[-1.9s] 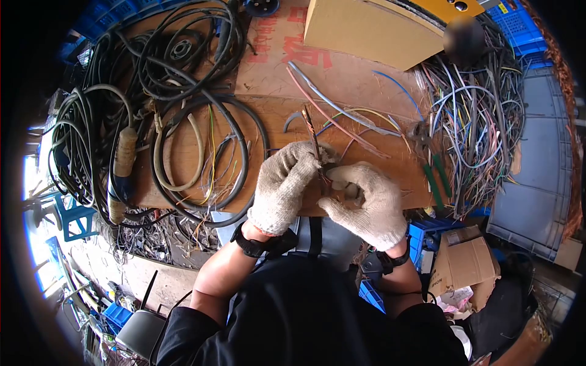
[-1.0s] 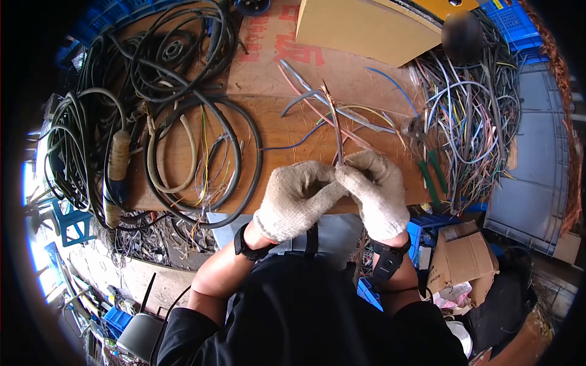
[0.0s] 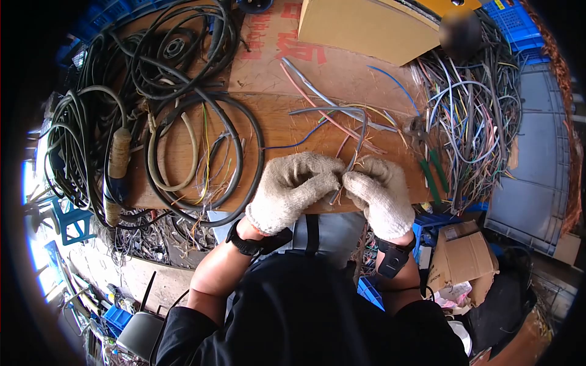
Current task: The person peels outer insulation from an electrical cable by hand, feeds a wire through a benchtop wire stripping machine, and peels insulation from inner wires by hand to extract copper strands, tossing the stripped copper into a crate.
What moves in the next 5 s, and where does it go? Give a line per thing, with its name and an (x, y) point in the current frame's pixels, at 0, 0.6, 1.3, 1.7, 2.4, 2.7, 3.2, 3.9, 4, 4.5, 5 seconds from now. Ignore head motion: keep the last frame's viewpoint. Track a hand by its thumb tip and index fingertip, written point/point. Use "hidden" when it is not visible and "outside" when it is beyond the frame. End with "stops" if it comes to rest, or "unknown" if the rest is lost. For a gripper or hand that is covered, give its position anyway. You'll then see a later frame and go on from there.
short grey cable with exposed copper: (364, 124) (362, 120) (361, 123) (361, 122) (364, 124) (366, 127) (366, 125) (367, 128) (367, 130) (362, 127) (347, 129)
left hand: (333, 180)/(338, 175) (335, 186)/(340, 176) (336, 188)/(339, 177) (335, 184)/(338, 176) (334, 191)/(339, 179) (335, 191)/(343, 181) (336, 190)/(334, 182) (329, 195)/(328, 201) (329, 192)/(328, 204) (334, 192)/(331, 193) (332, 191)/(328, 189)
right hand: (346, 180)/(342, 182) (346, 180)/(340, 179) (343, 183)/(343, 182) (342, 183)/(341, 182) (340, 182)/(339, 183) (343, 182)/(343, 179) (345, 185)/(350, 180) (343, 189)/(343, 189) (343, 189)/(342, 190) (343, 188)/(350, 187) (335, 196)/(343, 192)

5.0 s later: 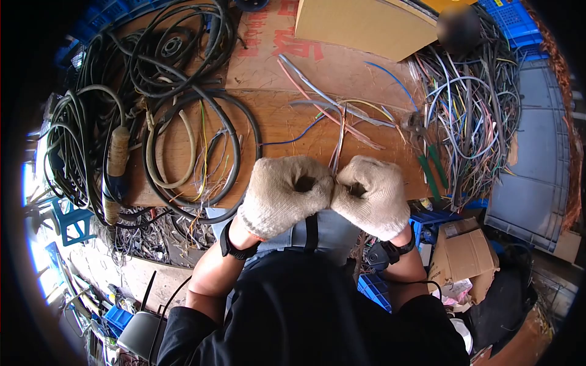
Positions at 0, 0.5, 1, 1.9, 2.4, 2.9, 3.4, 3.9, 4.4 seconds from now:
short grey cable with exposed copper: (343, 124) (337, 120) (319, 116) (326, 118) (326, 118) (339, 128) stops
left hand: (329, 186)/(325, 184) (325, 178)/(324, 183) (316, 168)/(322, 171) (324, 174)/(323, 179) (325, 176)/(325, 182) (333, 188)/(329, 192) stops
right hand: (332, 191)/(341, 187) (335, 184)/(334, 185) (338, 193)/(334, 193) (329, 203)/(334, 200) (341, 183)/(338, 178) (340, 175)/(339, 170) (340, 176)/(342, 170) stops

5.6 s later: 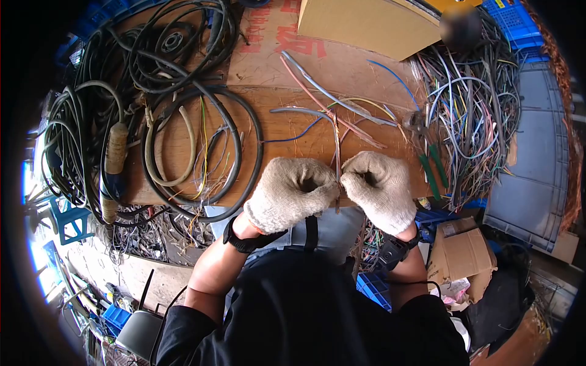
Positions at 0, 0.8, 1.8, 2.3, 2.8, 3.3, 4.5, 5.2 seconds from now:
short grey cable with exposed copper: (336, 130) (339, 132) (326, 138) (330, 137) (322, 125) (329, 121) (325, 105) (323, 105)
left hand: (333, 190)/(331, 195) (332, 178)/(335, 177) (327, 177)/(331, 181) (331, 177)/(334, 181) (326, 164)/(330, 168) (327, 154)/(332, 161) (333, 164)/(336, 165) (329, 169)/(334, 168)
right hand: (342, 179)/(344, 177) (347, 179)/(350, 175) (340, 187)/(342, 186) (341, 184)/(343, 188) (348, 167)/(342, 168) (337, 198)/(344, 189) (359, 172)/(354, 179) (363, 168)/(345, 179)

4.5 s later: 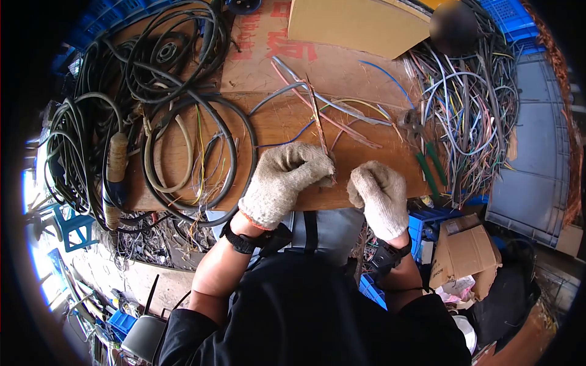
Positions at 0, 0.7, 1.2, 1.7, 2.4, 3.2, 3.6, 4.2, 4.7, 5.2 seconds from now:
short grey cable with exposed copper: (315, 108) (312, 108) (320, 112) (321, 113) (330, 109) (341, 112) (335, 110) (346, 119) (345, 121) (311, 103)
left hand: (324, 166)/(328, 167) (321, 171)/(327, 170) (327, 178)/(330, 178) (327, 177)/(331, 176) (327, 176)/(332, 176) (331, 180)/(333, 180) (331, 179)/(334, 178) (342, 188)/(338, 190) (337, 192)/(337, 192) (317, 175)/(323, 173)
right hand: (352, 173)/(348, 181) (355, 169)/(337, 180) (342, 186)/(335, 188) (339, 191)/(341, 192) (339, 191)/(340, 194) (335, 194)/(341, 192) (344, 182)/(343, 181) (345, 182)/(346, 176) (345, 182)/(347, 178) (346, 181)/(342, 179)

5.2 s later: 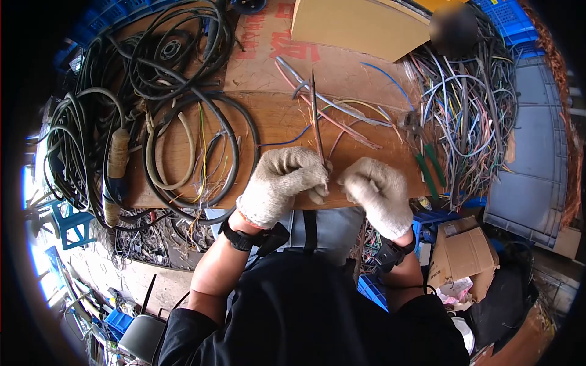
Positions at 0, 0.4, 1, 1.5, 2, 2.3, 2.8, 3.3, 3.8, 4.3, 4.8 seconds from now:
short grey cable with exposed copper: (314, 102) (313, 110) (318, 112) (309, 112) (306, 123) (309, 101) (309, 102) (306, 105) (298, 112) (314, 112) (344, 152)
left hand: (320, 173)/(325, 172) (321, 179)/(327, 180) (328, 180)/(331, 185) (334, 180)/(335, 183) (326, 188)/(333, 178) (321, 177)/(321, 180) (309, 168)/(314, 174) (320, 159)/(330, 151) (328, 181)/(328, 155) (334, 190)/(332, 174) (327, 222)/(335, 202)
right hand: (347, 179)/(343, 178) (336, 199)/(339, 192) (350, 192)/(343, 197) (346, 190)/(342, 190) (346, 196)/(352, 191) (350, 186)/(359, 180) (351, 179)/(357, 173) (348, 186)/(354, 180) (337, 192)/(345, 187) (365, 174)/(364, 164) (372, 159)/(378, 143)

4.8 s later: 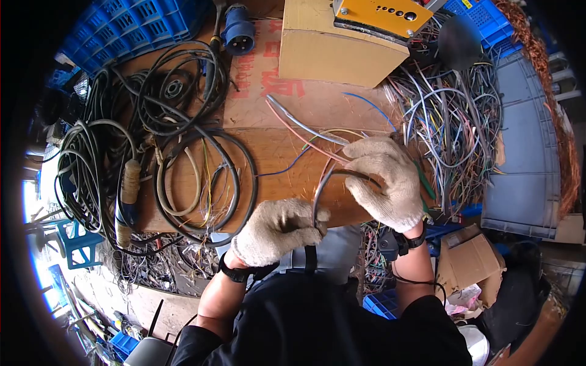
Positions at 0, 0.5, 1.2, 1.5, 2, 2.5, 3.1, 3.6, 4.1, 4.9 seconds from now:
short grey cable with exposed copper: (326, 177) (320, 164) (313, 165) (319, 160) (315, 140) (301, 141) (287, 147) (287, 151) (288, 154) (291, 154)
left hand: (317, 239)/(323, 221) (319, 211)/(319, 197) (310, 191)/(309, 185) (312, 196)/(309, 189) (320, 199)/(315, 186) (312, 192)/(303, 174) (307, 195)/(303, 173) (297, 183)/(301, 184) (297, 186)/(304, 189) (296, 188)/(301, 185)
right hand: (351, 181)/(353, 166) (343, 188)/(346, 183) (343, 195)/(347, 192) (343, 180)/(346, 181) (326, 180)/(328, 175) (321, 182)/(319, 181) (322, 201)/(326, 190) (323, 202)/(326, 194) stops

